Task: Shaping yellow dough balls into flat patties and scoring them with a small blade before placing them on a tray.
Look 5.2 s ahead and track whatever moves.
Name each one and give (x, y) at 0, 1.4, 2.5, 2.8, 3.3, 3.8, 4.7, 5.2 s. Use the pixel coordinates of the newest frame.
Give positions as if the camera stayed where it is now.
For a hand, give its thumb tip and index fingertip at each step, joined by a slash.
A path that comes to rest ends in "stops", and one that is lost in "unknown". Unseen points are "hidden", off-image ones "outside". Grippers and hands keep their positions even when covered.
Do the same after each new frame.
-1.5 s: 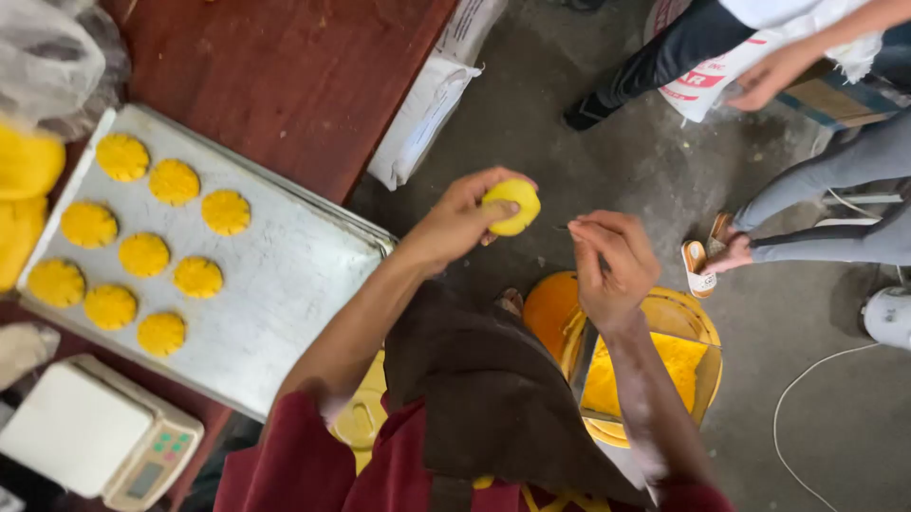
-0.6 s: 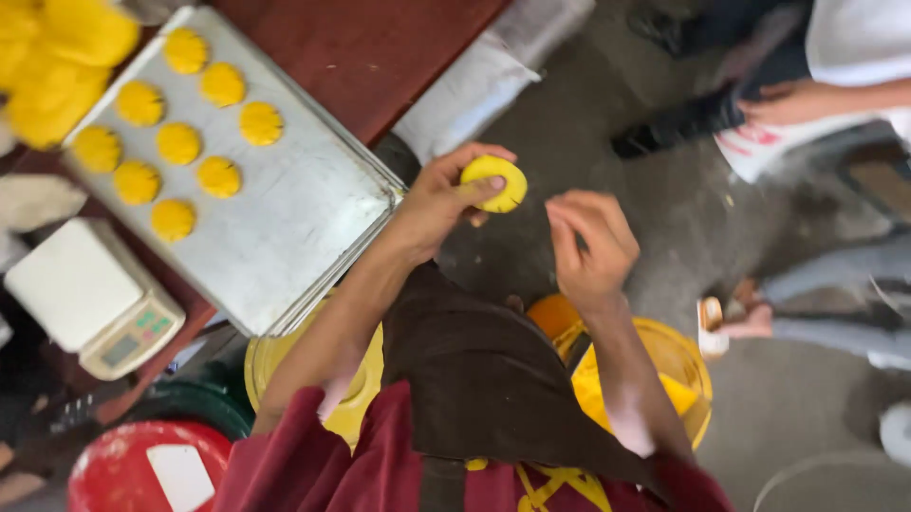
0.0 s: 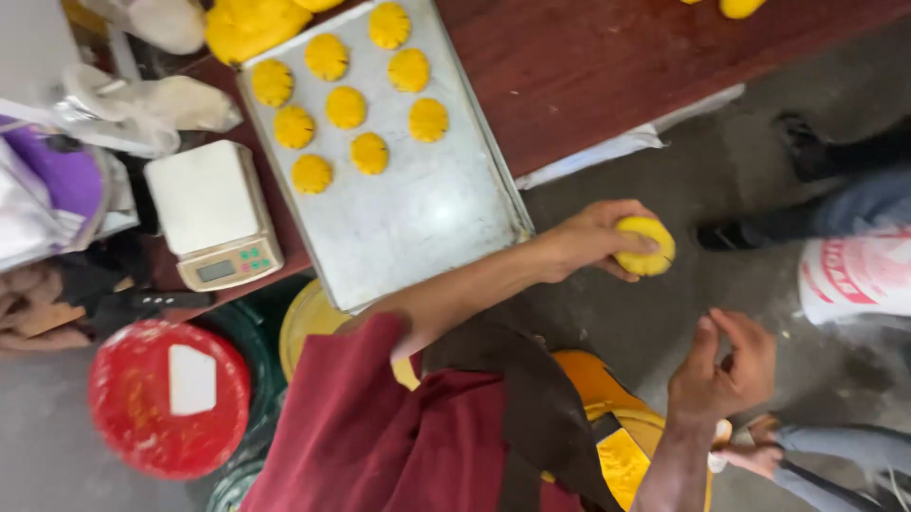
scored yellow dough patty: (643, 246) (636, 286) (650, 282) (628, 294) (507, 219) (537, 227) (536, 489) (529, 489)
small metal blade: hidden (697, 333) (702, 316) (649, 231) (581, 122) (599, 114) hidden hidden
left hand: (657, 246)/(662, 234) (663, 296)/(687, 285) (685, 296)/(707, 281) (658, 326)/(685, 284) (506, 203)/(511, 181) (538, 210)/(562, 189) (605, 497)/(628, 508) (562, 484)/(598, 511)
right hand: (705, 316)/(709, 315) (715, 343)/(718, 337) (722, 325)/(728, 324) (708, 342)/(712, 338) (593, 129)/(594, 122) (580, 214)/(571, 197) outside outside/(549, 511)

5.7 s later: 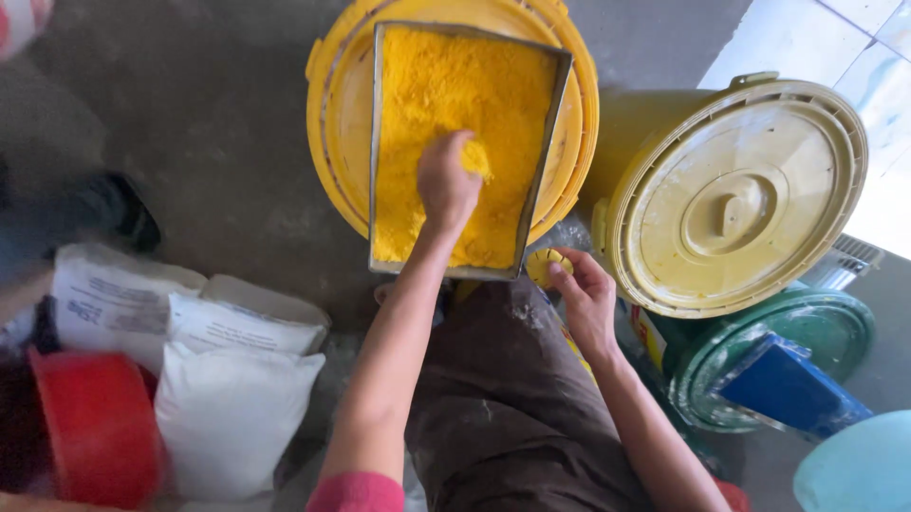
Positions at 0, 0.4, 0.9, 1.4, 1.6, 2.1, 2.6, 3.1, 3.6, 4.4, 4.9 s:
scored yellow dough patty: (548, 267) (538, 273) (552, 260) (465, 158) (465, 158) (462, 157) (466, 161) (465, 162) (477, 212) (440, 246) (413, 232)
left hand: (480, 161)/(476, 134) (469, 115)/(455, 88) (448, 231)/(427, 190) (401, 256)/(377, 227) (377, 265)/(356, 236) (380, 268)/(353, 240) (368, 263)/(348, 229) (399, 294)/(371, 259) (408, 302)/(380, 266) (433, 264)/(422, 236) (397, 240)/(398, 233)
right hand: (554, 266)/(552, 252) (542, 273)/(541, 258) (551, 263)/(553, 246) (471, 220)/(467, 200) (461, 224)/(466, 192) (430, 212)/(448, 155) (474, 187)/(465, 160) (474, 190)/(462, 176) (475, 212)/(470, 205) (456, 201)/(460, 179) (467, 212)/(467, 199)

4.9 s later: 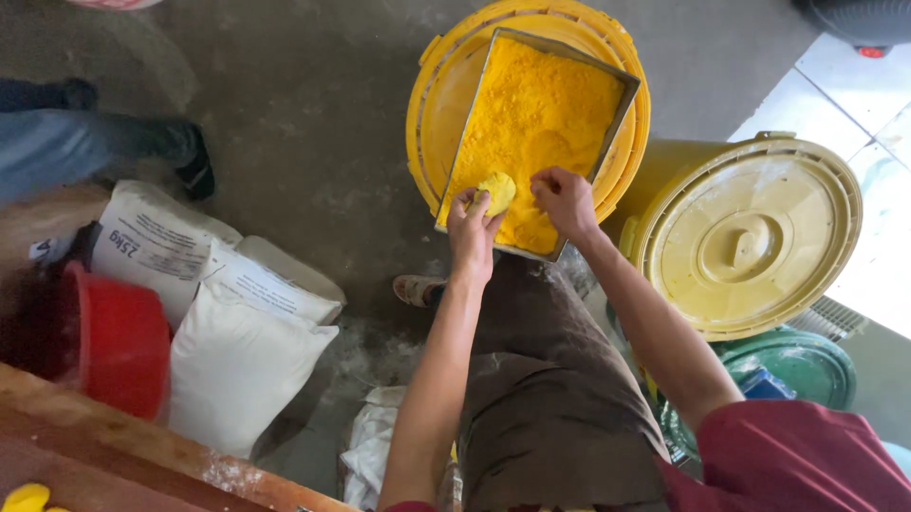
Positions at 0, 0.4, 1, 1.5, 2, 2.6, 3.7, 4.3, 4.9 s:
scored yellow dough patty: (494, 193) (517, 187) (526, 197) (520, 228) (533, 247) (469, 251) outside outside outside
left hand: (484, 194)/(482, 191) (517, 191)/(504, 166) (537, 203)/(527, 178) (519, 237)/(521, 207) (513, 237)/(526, 214) (431, 262)/(441, 240) outside outside outside
right hand: (536, 190)/(538, 180) (556, 194)/(555, 179) (548, 196)/(545, 184) (535, 214)/(528, 204) (571, 236)/(540, 239) (475, 233)/(467, 226) outside outside outside

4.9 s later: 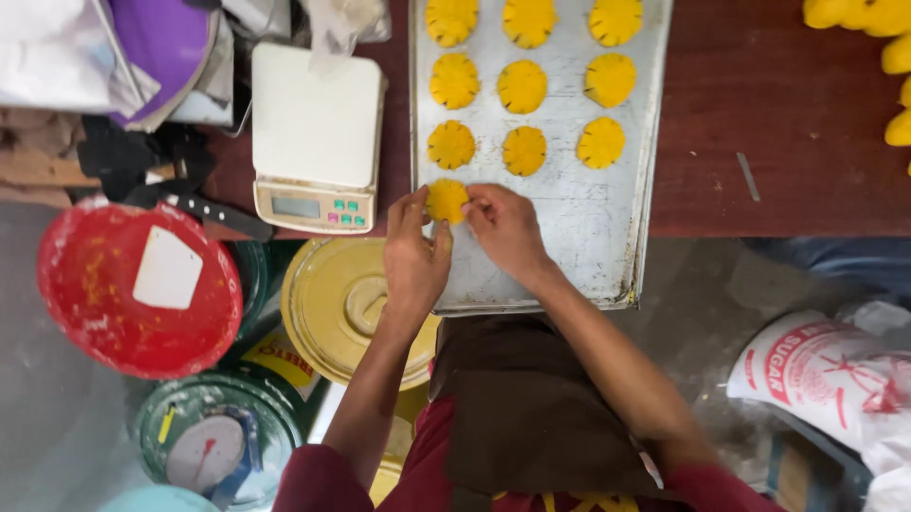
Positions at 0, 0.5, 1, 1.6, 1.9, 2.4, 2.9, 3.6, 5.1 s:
yellow dough piece: hidden hidden hidden hidden hidden outside (849, 127) (659, 210) (766, 137)
left hand: (444, 226)/(426, 187) (435, 221)/(429, 185) (520, 227)/(518, 223) (727, 486)/(758, 479) outside (907, 151)/outside (834, 100)/(837, 110) (630, 191)/(653, 206) (736, 150)/(756, 120)
right hand: (468, 207)/(466, 192) (471, 214)/(467, 198) (552, 261)/(545, 244) (685, 467)/(671, 462) outside (650, 397)/(660, 386) (703, 329)/(711, 314) (745, 207)/(791, 179) (767, 153)/(783, 131)

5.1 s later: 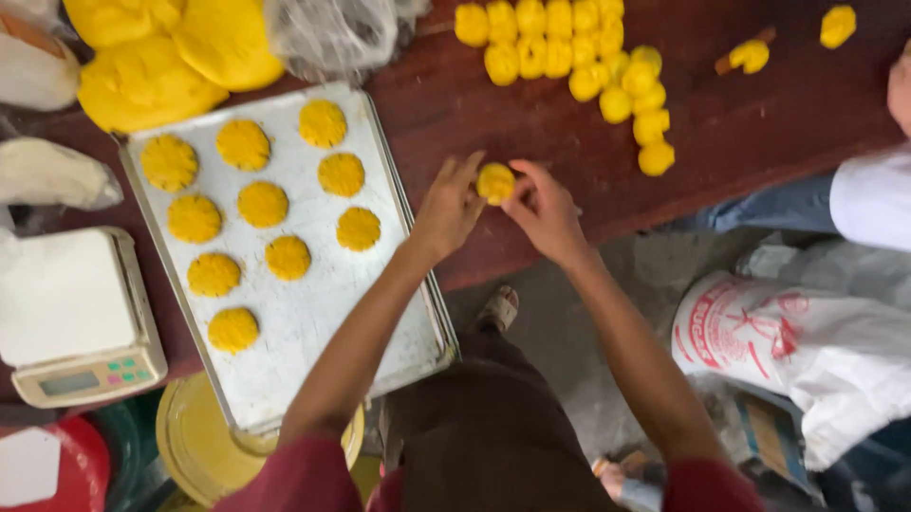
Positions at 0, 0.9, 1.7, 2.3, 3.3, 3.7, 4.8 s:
small metal blade: (576, 210) (576, 210) (576, 210) (576, 210) (576, 210) (561, 237) (669, 370)
yellow dough piece: (495, 183) (498, 178) (501, 180) (495, 178) (506, 187) (496, 188) (577, 287)
left hand: (483, 198)/(485, 169) (493, 182)/(500, 168) (490, 182)/(497, 167) (472, 189)/(475, 173) (513, 232)/(513, 182) (494, 187)/(483, 151) (573, 288)/(583, 254)
right hand: (507, 194)/(510, 173) (504, 181)/(508, 179) (516, 194)/(521, 186) (479, 110)/(504, 71) (566, 230)/(608, 217) (576, 237)/(570, 249) (618, 325)/(626, 320)

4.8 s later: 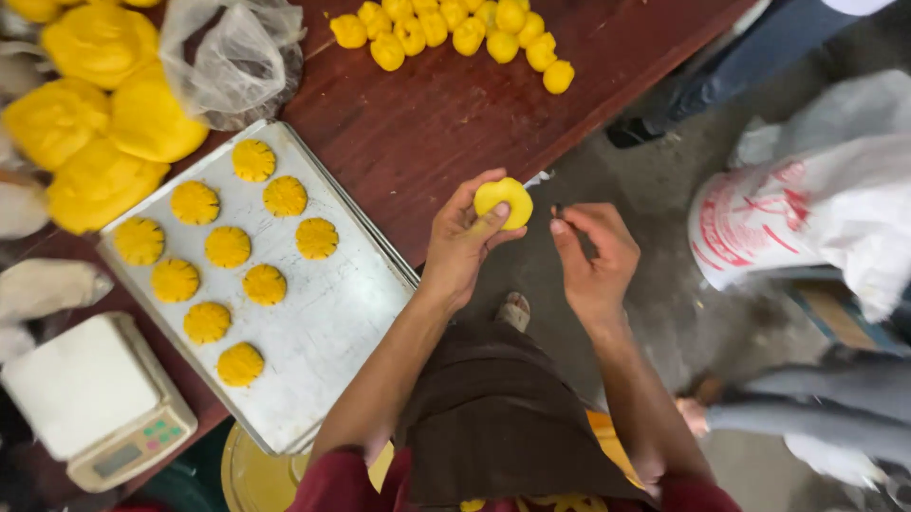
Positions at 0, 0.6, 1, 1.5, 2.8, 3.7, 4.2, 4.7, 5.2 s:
small metal blade: (555, 210) (565, 249) (683, 290) (589, 232) (549, 229) (651, 273) (564, 241) (654, 281) (585, 248)
yellow dough piece: (504, 203) (524, 226) (550, 245) (525, 229) (515, 230) (535, 245) (529, 240) (554, 257) (523, 242)
left hand: (501, 206)/(501, 175) (534, 226)/(537, 199) (563, 248)/(561, 222) (536, 239)/(544, 197) (525, 230)/(539, 202) (547, 241)/(547, 217) (540, 243)/(548, 196) (566, 257)/(571, 228) (528, 241)/(541, 219)
right hand: (555, 224)/(560, 215) (569, 240)/(563, 235) (630, 261)/(629, 257) (598, 248)/(593, 240) (567, 239)/(561, 233) (619, 257)/(617, 251) (575, 248)/(570, 241) (613, 262)/(613, 258) (594, 256)/(593, 251)

